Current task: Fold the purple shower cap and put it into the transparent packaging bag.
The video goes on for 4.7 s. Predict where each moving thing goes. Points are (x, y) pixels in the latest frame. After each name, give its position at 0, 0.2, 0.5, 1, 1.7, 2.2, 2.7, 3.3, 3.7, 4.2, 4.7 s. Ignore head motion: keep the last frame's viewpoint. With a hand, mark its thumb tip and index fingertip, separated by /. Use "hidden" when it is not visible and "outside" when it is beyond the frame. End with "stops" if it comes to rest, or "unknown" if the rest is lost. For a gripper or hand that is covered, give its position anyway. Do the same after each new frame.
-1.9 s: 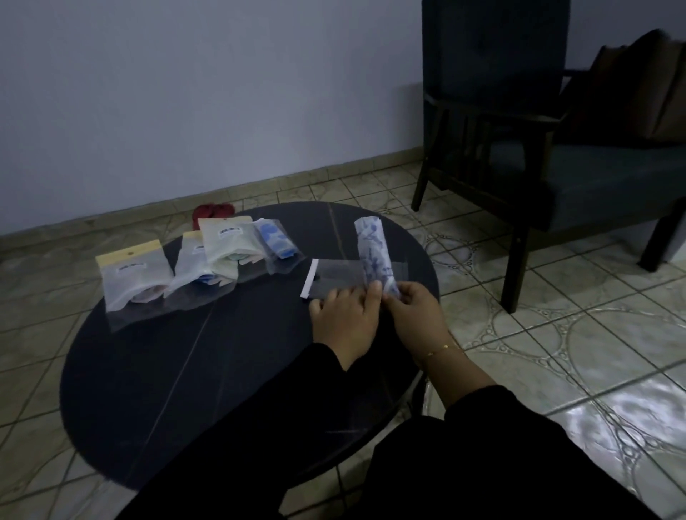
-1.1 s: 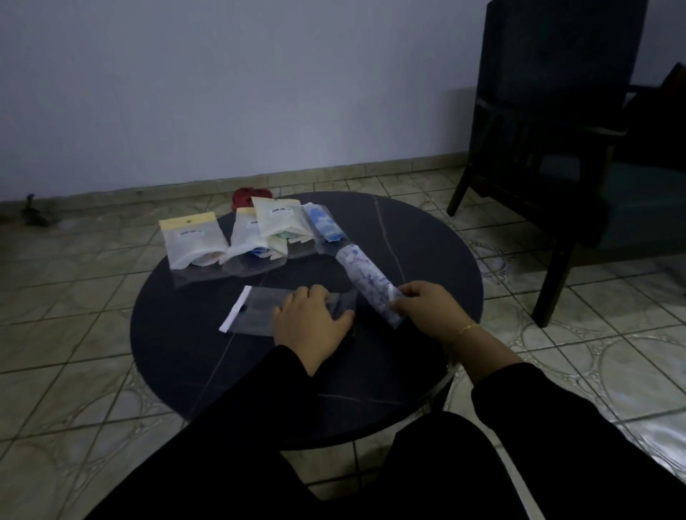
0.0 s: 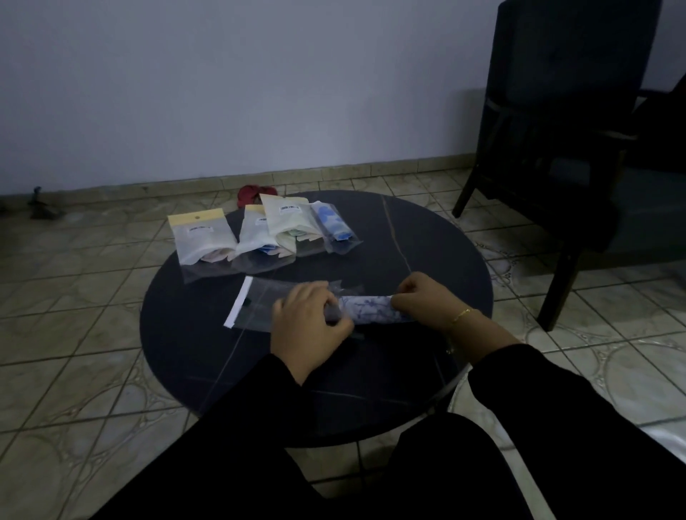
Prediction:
folded purple shower cap: (372, 309) (363, 310) (342, 310) (317, 310) (325, 318) (336, 332) (328, 312) (328, 317) (334, 311) (388, 256) (420, 232)
transparent packaging bag: (279, 303) (280, 310) (283, 310) (288, 309) (315, 318) (334, 323) (330, 316) (330, 319) (335, 311) (387, 252) (416, 235)
left hand: (345, 311)/(337, 302) (354, 323)/(333, 275) (353, 322)/(325, 272) (321, 315)/(314, 275) (322, 316)/(330, 289) (327, 330)/(351, 317) (352, 355)/(351, 345) (348, 348)/(346, 341) (342, 345)/(309, 309) (387, 304)/(387, 287) (356, 267)/(357, 257)
right hand: (389, 299)/(397, 297) (387, 302)/(394, 300) (368, 297)/(366, 297) (343, 303)/(349, 286) (374, 297)/(360, 290) (392, 361)/(365, 333) (369, 368)/(354, 338) (353, 349)/(367, 348) (353, 346)/(368, 330) (378, 287)/(391, 279) (401, 268)/(411, 255)

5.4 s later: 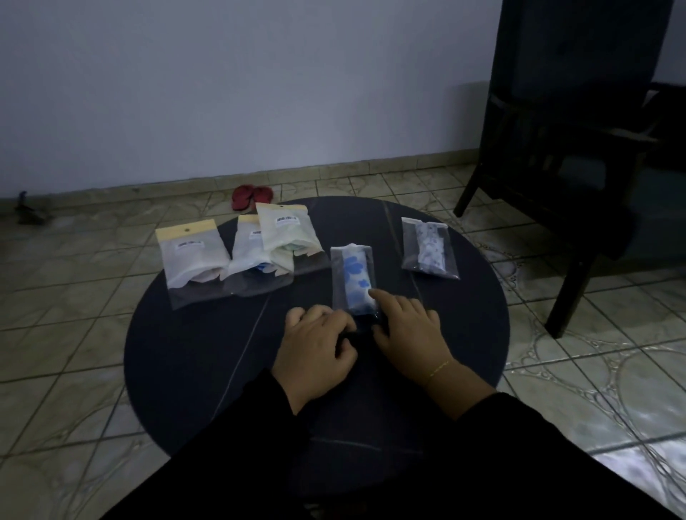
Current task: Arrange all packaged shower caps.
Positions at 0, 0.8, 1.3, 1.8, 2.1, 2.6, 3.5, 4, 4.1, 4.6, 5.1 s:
blue floral cap in clear bag: (355, 281) (345, 284) (345, 285) (341, 285) (343, 286) (345, 283) (383, 240) stops
yellow packet with green cap: (288, 231) (288, 231) (288, 231) (288, 231) (288, 231) (288, 231) (288, 231) (288, 231) (288, 231) (332, 273) (335, 271)
left hand: (347, 341)/(353, 332) (327, 343)/(347, 302) (334, 318)/(338, 306) (329, 315)/(312, 292) (331, 316)/(314, 294) (326, 311)/(322, 312) (403, 270)/(395, 243) (389, 272)/(368, 233) (362, 273)/(333, 242) (349, 341)/(355, 333) (303, 312)/(303, 291)
right hand: (373, 320)/(370, 282) (364, 334)/(353, 305) (367, 313)/(366, 312) (372, 313)/(374, 313) (364, 327)/(348, 309) (374, 316)/(361, 311) (419, 281)/(427, 256) (410, 294)/(410, 265) (394, 300)/(389, 266) (371, 319)/(358, 287) (357, 314)/(357, 294)

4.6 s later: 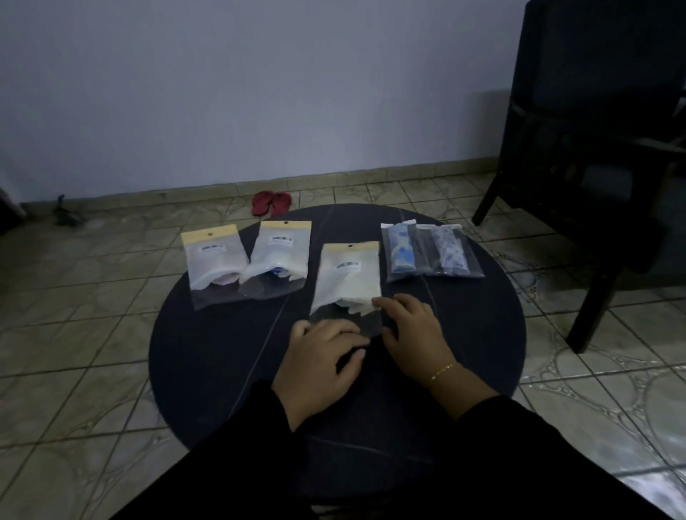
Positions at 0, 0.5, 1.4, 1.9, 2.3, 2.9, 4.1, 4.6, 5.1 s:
yellow packet with green cap: (347, 280) (350, 277) (350, 281) (348, 283) (344, 274) (364, 244) stops
yellow packet with blue cap: (280, 254) (280, 254) (280, 254) (280, 254) (280, 254) (280, 254) (294, 294) (297, 294) (300, 298)
left hand: (362, 347)/(368, 339) (318, 317)/(318, 296) (321, 309)/(314, 321) (323, 311)/(325, 292) (331, 290)/(315, 304) (360, 277)/(375, 257) (240, 329)/(253, 311) (269, 335)/(265, 335) (265, 329)/(263, 337)
right hand: (384, 326)/(372, 294) (371, 321)/(371, 301) (375, 306)/(385, 310) (372, 309)/(372, 291) (372, 297)/(372, 295) (391, 283)/(405, 257) (334, 324)/(330, 296) (331, 318)/(331, 314) (329, 318)/(333, 320)

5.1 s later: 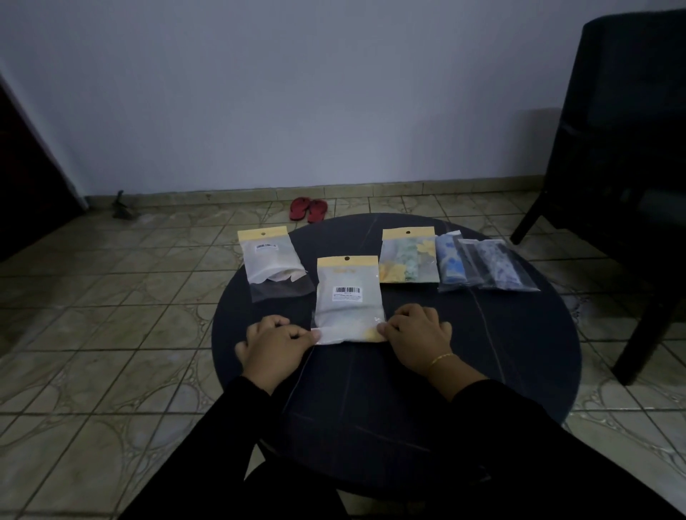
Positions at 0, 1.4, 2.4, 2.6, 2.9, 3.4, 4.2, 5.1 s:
yellow packet with blue cap: (348, 299) (344, 290) (369, 251) stops
yellow packet with pink cap: (271, 256) (271, 256) (271, 256) (272, 261) (283, 291) (287, 297) (294, 301) (296, 301)
left hand: (319, 325)/(315, 333) (332, 301)/(317, 308) (350, 278)/(340, 245) (313, 301)/(301, 290) (317, 339)/(316, 334) (239, 351)/(254, 330) (264, 330)/(260, 344) (263, 335)/(259, 352)
right hand: (380, 320)/(381, 323) (369, 318)/(362, 299) (387, 298)/(394, 257) (362, 322)/(356, 284) (342, 335)/(332, 302) (331, 328)/(325, 298) (327, 321)/(325, 325) (316, 326)/(330, 327)

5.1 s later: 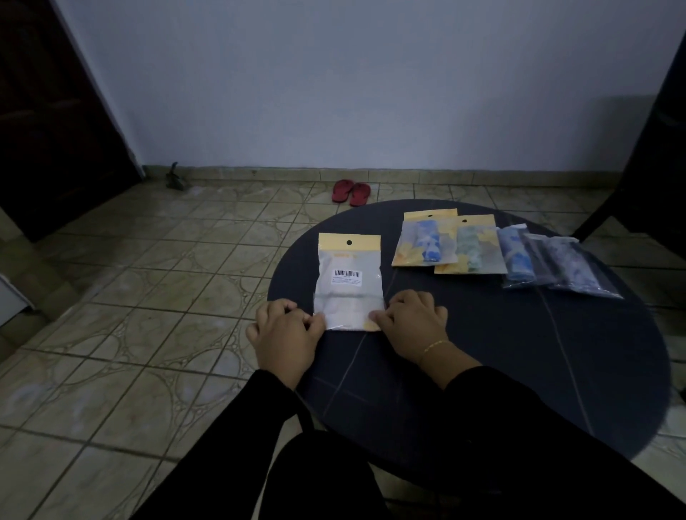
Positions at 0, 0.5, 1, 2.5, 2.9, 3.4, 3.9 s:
folded purple shower cap: (573, 265) (573, 265) (573, 265) (576, 263) (569, 260) (553, 258) (560, 255)
transparent packaging bag: (571, 266) (571, 266) (571, 266) (577, 263) (570, 263) (554, 260) (561, 258)
blue floral cap in clear bag: (519, 255) (519, 255) (519, 255) (516, 239) (512, 245) (496, 244) (501, 242)
yellow packet with pink cap: (349, 282) (351, 282) (352, 282) (374, 235) (367, 240) (356, 244) (360, 245)
left hand: (318, 311)/(312, 328) (322, 317)/(322, 294) (318, 310)/(302, 301) (438, 234)/(419, 216) (443, 255)/(417, 232) (438, 255)/(414, 227) (461, 268)/(456, 246)
right hand: (372, 309)/(383, 311) (374, 309)/(382, 290) (378, 309)/(377, 293) (493, 236)/(509, 224) (488, 243)/(512, 235) (470, 246)/(495, 238) (478, 236)/(505, 235)

